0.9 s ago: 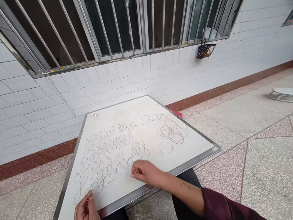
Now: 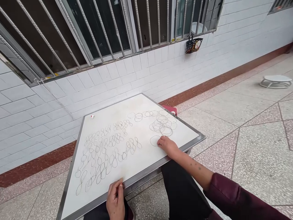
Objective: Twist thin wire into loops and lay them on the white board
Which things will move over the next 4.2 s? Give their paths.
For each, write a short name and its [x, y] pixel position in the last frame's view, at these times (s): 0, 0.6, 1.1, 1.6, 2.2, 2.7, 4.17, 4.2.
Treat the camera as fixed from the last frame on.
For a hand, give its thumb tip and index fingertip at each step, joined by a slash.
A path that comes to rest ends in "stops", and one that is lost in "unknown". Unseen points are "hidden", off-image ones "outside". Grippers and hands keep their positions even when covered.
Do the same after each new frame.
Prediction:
thin wire loop: [156, 141] [147, 159] [137, 169] [133, 170] [134, 169] [135, 169] [133, 184] [132, 184]
left hand: [122, 184]/[123, 181] [127, 177]/[125, 172] [134, 180]/[133, 175] [131, 182]/[130, 176] [134, 183]/[132, 178] [132, 183]/[131, 178] [130, 189]/[121, 173] [130, 189]/[122, 173]
right hand: [159, 145]/[158, 147] [148, 153]/[149, 155] [143, 166]/[145, 167] [142, 173]/[142, 174] [141, 176]/[143, 175] [139, 176]/[143, 177] [148, 180]/[137, 176] [149, 180]/[136, 176]

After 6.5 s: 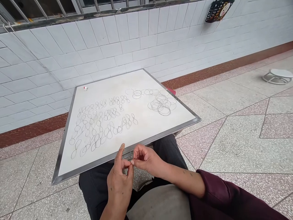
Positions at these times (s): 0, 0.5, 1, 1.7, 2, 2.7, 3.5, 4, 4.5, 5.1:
thin wire loop: [131, 158] [131, 157] [126, 159] [123, 163] [122, 161] [125, 159] [126, 159] [127, 159] stops
left hand: [133, 163]/[123, 145] [133, 162]/[122, 146] [129, 162]/[115, 149] [123, 162]/[112, 151] [123, 161]/[111, 151] [125, 159]/[114, 149] [123, 161]/[118, 149] [128, 162]/[121, 149] [128, 160]/[120, 149] [128, 159]/[121, 149]
right hand: [130, 163]/[136, 159] [131, 162]/[136, 158] [129, 173]/[131, 161] [128, 165]/[128, 172] [127, 166]/[129, 172] [127, 163]/[128, 168] [129, 161]/[129, 159] [129, 164]/[126, 160] [128, 163]/[128, 160] [129, 162]/[129, 159]

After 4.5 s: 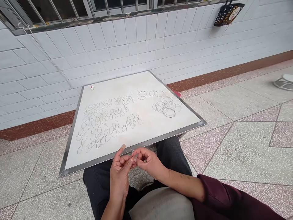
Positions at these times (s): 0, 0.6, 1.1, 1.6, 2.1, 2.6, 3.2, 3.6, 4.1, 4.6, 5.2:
thin wire loop: [132, 155] [132, 154] [132, 153] [132, 154] [133, 155] [131, 155] [130, 159] [129, 157] [132, 157] [137, 146] [138, 143]
left hand: [133, 157]/[125, 146] [133, 156]/[126, 146] [134, 157]/[125, 145] [134, 157]/[127, 147] [134, 159]/[128, 148] [134, 157]/[126, 146] [130, 156]/[120, 146] [129, 157]/[119, 145] [130, 155]/[119, 145] [135, 151]/[135, 137] [137, 147]/[133, 134]
right hand: [133, 160]/[132, 157] [133, 159]/[133, 156] [134, 157]/[134, 155] [133, 158]/[133, 156] [134, 159]/[134, 156] [133, 160]/[133, 157] [132, 165]/[132, 160] [135, 162]/[134, 165] [135, 158]/[135, 162] [137, 147]/[141, 152] [142, 147]/[142, 147]

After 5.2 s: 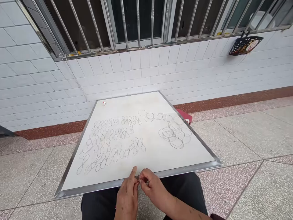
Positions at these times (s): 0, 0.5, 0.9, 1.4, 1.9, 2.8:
thin wire loop: [139, 178] [137, 186] [134, 191] [129, 194] [131, 189] [142, 142]
left hand: [137, 183]/[135, 167] [140, 191]/[137, 172] [136, 197]/[132, 177] [127, 191]/[121, 175] [127, 183]/[121, 170] [97, 169]/[96, 164]
right hand: [143, 182]/[142, 184] [141, 192]/[143, 194] [136, 196]/[137, 199] [126, 211]/[131, 206] [133, 195]/[132, 190] [145, 145]/[145, 145]

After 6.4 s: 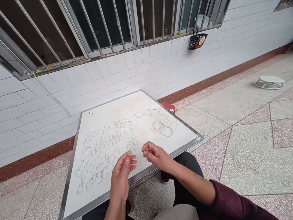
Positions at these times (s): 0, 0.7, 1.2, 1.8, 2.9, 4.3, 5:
thin wire loop: [138, 155] [139, 178] [140, 185] [143, 185] [138, 180] [143, 181] [140, 182]
left hand: [129, 156]/[130, 151] [130, 179]/[132, 176] [132, 188]/[134, 181] [136, 187]/[137, 184] [132, 176]/[128, 165] [145, 181]/[140, 169] [143, 183]/[135, 167]
right hand: [144, 153]/[143, 152] [144, 168]/[141, 167] [145, 171]/[141, 170] [145, 171]/[141, 171] [143, 170]/[142, 171] [146, 186]/[135, 172] [143, 186]/[138, 179]

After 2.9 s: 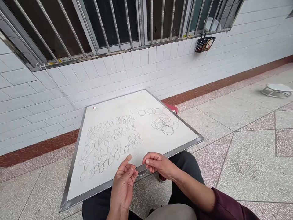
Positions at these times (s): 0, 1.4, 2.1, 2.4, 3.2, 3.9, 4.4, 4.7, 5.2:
left hand: [134, 166]/[130, 157] [146, 171]/[141, 161] [144, 173]/[137, 158] [144, 175]/[137, 159] [140, 172]/[132, 157] [139, 169]/[128, 155] [137, 164]/[127, 157] [138, 166]/[129, 157] [140, 172]/[131, 159]
right hand: [145, 161]/[143, 163] [147, 175]/[137, 162] [144, 174]/[139, 169] [143, 176]/[143, 171] [137, 172]/[142, 171] [139, 169]/[140, 168] [135, 165]/[138, 166] [135, 166]/[139, 167] [134, 170]/[135, 168]

